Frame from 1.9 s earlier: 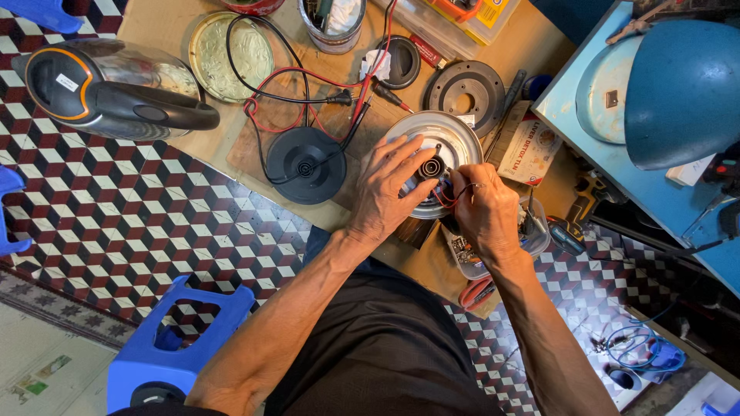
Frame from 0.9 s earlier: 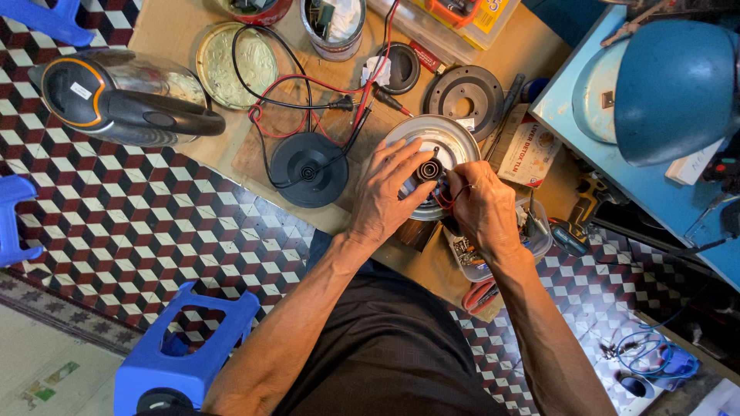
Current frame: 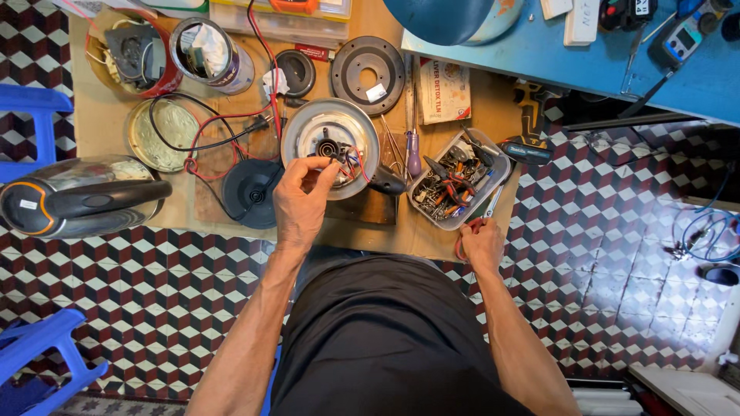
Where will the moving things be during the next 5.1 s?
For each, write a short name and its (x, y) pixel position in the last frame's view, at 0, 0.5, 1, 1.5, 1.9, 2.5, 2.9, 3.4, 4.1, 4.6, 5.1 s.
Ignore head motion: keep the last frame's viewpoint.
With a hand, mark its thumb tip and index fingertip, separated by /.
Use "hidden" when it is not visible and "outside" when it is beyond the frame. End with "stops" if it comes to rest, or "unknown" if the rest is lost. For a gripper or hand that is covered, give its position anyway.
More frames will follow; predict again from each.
needle-nose pliers with red and black handles: (449, 186) (444, 181) (410, 220) (352, 202) (354, 202) (351, 202) stops
left hand: (335, 168)/(330, 164) (326, 164)/(324, 155) (326, 163)/(324, 151) (323, 165)/(318, 157) (323, 165)/(317, 154) (320, 167)/(319, 158) stops
right hand: (463, 223)/(480, 223) (443, 190)/(451, 167) (399, 241)/(391, 233) (344, 210)/(332, 221) (347, 209)/(331, 219) (347, 209)/(333, 224) (346, 207)/(333, 222) (347, 206)/(330, 222) (344, 212)/(333, 226) (345, 208)/(339, 227) (342, 209)/(343, 230)

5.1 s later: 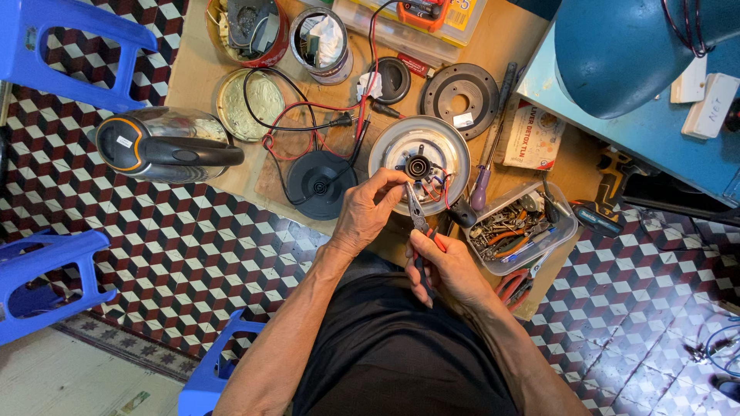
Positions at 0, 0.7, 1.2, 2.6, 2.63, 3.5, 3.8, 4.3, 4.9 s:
needle-nose pliers with red and black handles: (421, 229) (419, 234) (418, 235) (422, 238) (422, 238) (422, 246) (507, 267) (525, 242) (525, 242)
left hand: (403, 188)/(406, 179) (412, 188)/(410, 184) (411, 190)/(408, 187) (413, 192)/(406, 191) (413, 192)/(407, 190) (414, 193)/(408, 189) (406, 189)/(404, 184) (399, 183)/(400, 183) (401, 191)/(401, 198)
right hand: (419, 233)/(413, 253) (422, 235)/(399, 253) (416, 237)/(398, 255) (417, 239)/(408, 261) (417, 238)/(407, 261) (420, 252)/(409, 269) (498, 279)/(499, 304) (442, 244)/(441, 234) (415, 206)/(402, 205)

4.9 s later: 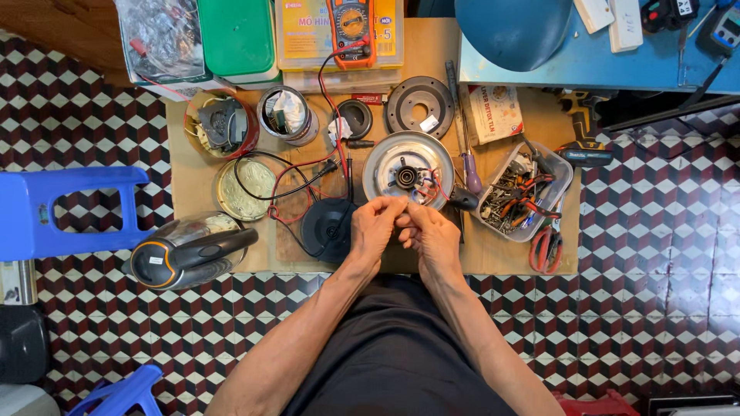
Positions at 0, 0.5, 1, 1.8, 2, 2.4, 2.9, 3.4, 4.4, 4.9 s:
steel kettle with exposed wiring and black handle: (408, 173) (408, 173) (405, 172) (418, 201) (418, 204) stops
left hand: (401, 200)/(404, 206) (403, 203)/(399, 205) (395, 187)/(405, 154) (418, 216)/(395, 204) (419, 223)/(398, 200) (419, 223)/(399, 200) (417, 221)/(397, 200) stops
right hand: (417, 205)/(407, 211) (416, 203)/(410, 208) (423, 194)/(419, 198) (443, 189)/(441, 189) (444, 192)/(442, 193) (439, 192)/(442, 192) (438, 190)/(440, 189) (438, 190)/(439, 189) (436, 191)/(439, 190) (435, 194)/(436, 195)

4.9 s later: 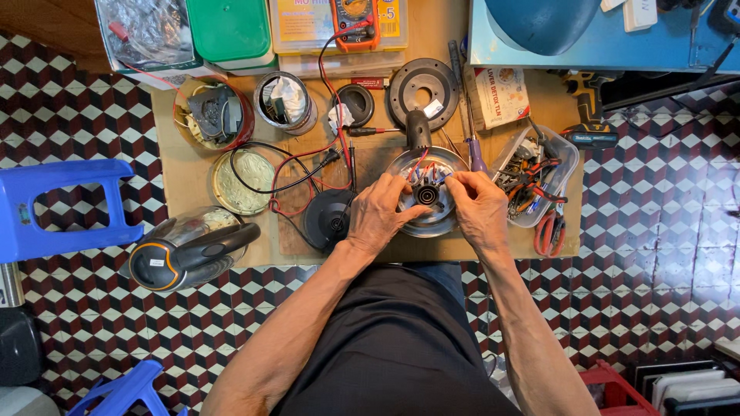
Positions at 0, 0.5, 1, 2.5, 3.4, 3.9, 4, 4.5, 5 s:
steel kettle with exposed wiring and black handle: (427, 193) (429, 195) (425, 194) (421, 158) (429, 162) stops
left hand: (426, 212)/(406, 191) (426, 217)/(410, 192) (421, 214)/(407, 189) (426, 177)/(420, 141) (427, 178)/(427, 145) stops

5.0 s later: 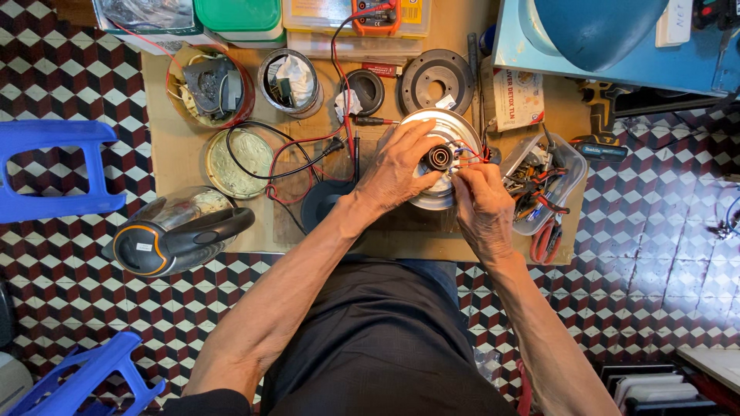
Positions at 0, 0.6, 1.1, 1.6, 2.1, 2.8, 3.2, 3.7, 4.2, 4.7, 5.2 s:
left hand: (436, 175)/(441, 141) (433, 172)/(438, 141) (433, 170)/(439, 140) (435, 171)/(440, 142) (437, 171)/(440, 141) (438, 170)/(438, 140) (436, 171)/(438, 139) (435, 171)/(437, 141) (434, 175)/(432, 140) (429, 183)/(428, 149) (429, 184)/(428, 151)

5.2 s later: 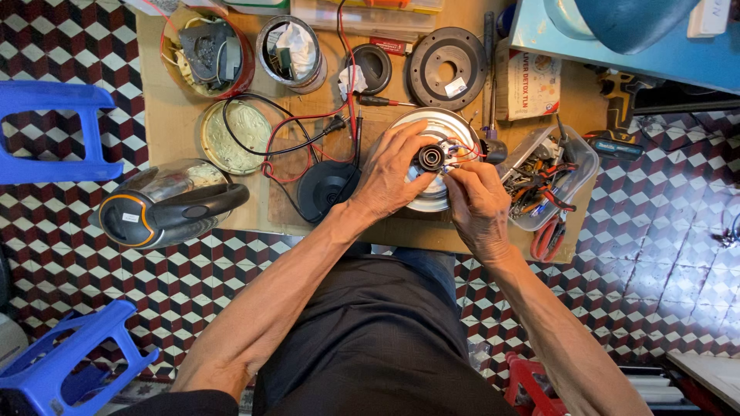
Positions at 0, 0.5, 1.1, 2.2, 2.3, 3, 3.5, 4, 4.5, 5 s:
steel kettle with exposed wiring and black handle: (430, 159) (430, 157) (430, 159) (436, 176) (436, 175) (436, 179) (432, 174) (451, 178) (424, 187) (424, 187)
left hand: (430, 175)/(431, 140) (431, 176)/(434, 139) (432, 176)/(433, 140) (438, 200)/(434, 154) (440, 200)/(432, 153) (470, 208)/(432, 162) (433, 186)/(422, 167) (323, 207)/(316, 200) (336, 193)/(340, 195) (325, 217)/(326, 215)
right hand: (445, 178)/(452, 170) (446, 177)/(452, 169) (448, 178)/(454, 170) (509, 184)/(526, 151) (509, 176)/(524, 143) (508, 173)/(518, 142) (517, 168)/(524, 136) (547, 136)/(539, 114) (506, 91)/(506, 90) (482, 69)/(490, 88)

